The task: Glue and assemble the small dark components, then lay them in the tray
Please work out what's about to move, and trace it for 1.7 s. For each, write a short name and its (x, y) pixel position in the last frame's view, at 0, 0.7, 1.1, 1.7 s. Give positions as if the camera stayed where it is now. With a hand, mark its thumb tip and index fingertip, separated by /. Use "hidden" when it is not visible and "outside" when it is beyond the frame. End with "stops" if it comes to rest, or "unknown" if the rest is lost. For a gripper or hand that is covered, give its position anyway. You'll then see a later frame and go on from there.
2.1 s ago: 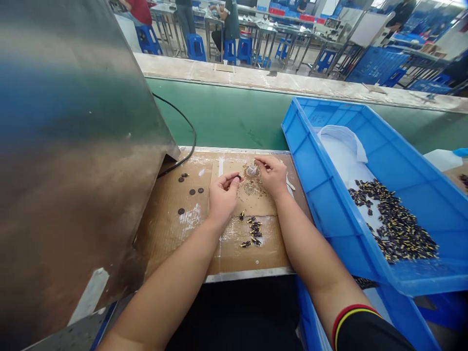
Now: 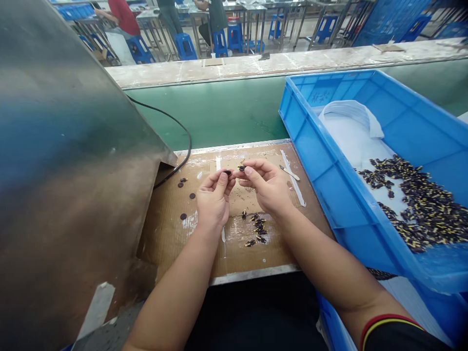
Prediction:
small black and gold component: (241, 169) (231, 176) stops
right hand: (246, 168)/(245, 166) (238, 181)/(233, 173) (236, 181)/(230, 174) (239, 183)/(231, 179)

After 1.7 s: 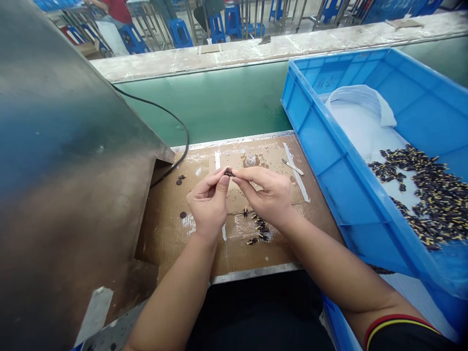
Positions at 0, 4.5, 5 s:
small black and gold component: (245, 212) (238, 206) (252, 151)
right hand: (238, 181)/(228, 177) (241, 208)/(237, 210) (257, 150)/(252, 148)

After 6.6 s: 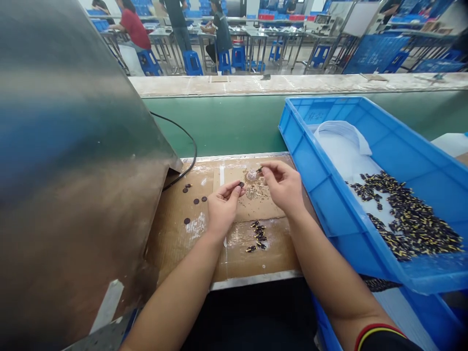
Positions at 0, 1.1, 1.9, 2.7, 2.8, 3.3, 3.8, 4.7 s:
small black and gold component: (260, 170) (247, 187) (241, 186) stops
left hand: (242, 187)/(239, 181) (241, 187)/(236, 184) (232, 185)/(231, 184) (236, 186)/(233, 185) (237, 187)/(233, 186) (242, 190)/(240, 181) stops
right hand: (265, 169)/(261, 167) (251, 185)/(247, 183) (245, 191)/(241, 184) (246, 191)/(241, 186) (246, 192)/(241, 188) (251, 189)/(245, 184) (248, 194)/(243, 192) (250, 191)/(245, 186)

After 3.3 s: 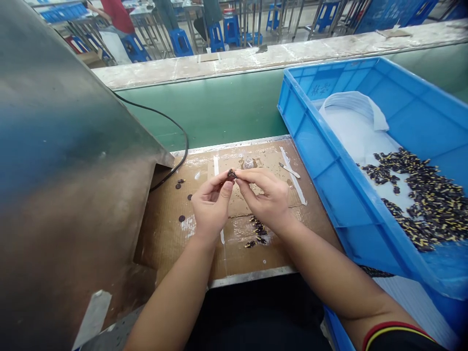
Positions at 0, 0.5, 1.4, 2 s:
left hand: (232, 184)/(229, 173) (228, 187)/(229, 179) (232, 188)/(232, 177) (233, 188)/(235, 182)
right hand: (242, 182)/(234, 177) (240, 188)/(232, 187) (241, 184)/(235, 179) (240, 183)/(234, 180)

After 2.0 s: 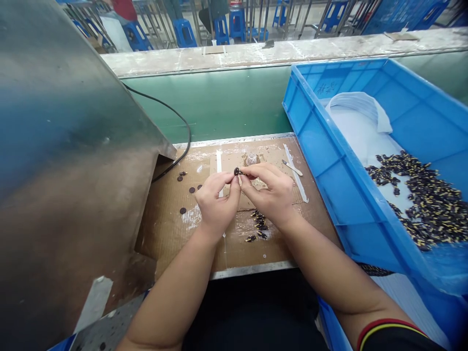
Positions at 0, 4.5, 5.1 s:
left hand: (238, 181)/(240, 176) outside (234, 164)/(234, 156)
right hand: (246, 176)/(240, 173) (333, 319)/(338, 335) (258, 213)/(253, 215)

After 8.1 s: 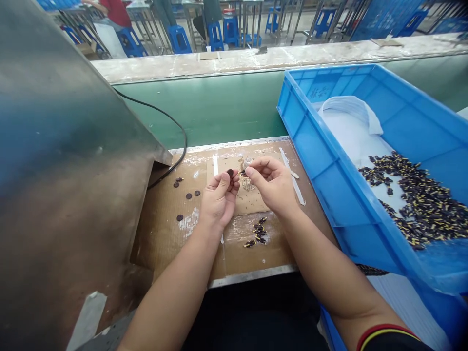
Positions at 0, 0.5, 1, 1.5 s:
small black and gold component: (244, 173) (233, 174) stops
right hand: (246, 171)/(248, 168) (236, 181)/(237, 176) (237, 181)/(236, 174) (240, 183)/(236, 177)

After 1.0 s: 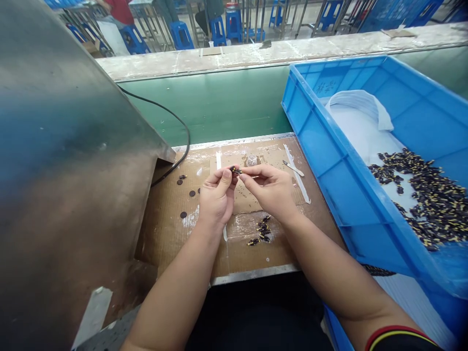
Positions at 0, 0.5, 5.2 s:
small black and gold component: (266, 218) (266, 218) (256, 150)
left hand: (232, 170)/(230, 171) (234, 172)/(233, 172) outside
right hand: (241, 178)/(240, 171) (244, 180)/(240, 174) (258, 149)/(257, 148)

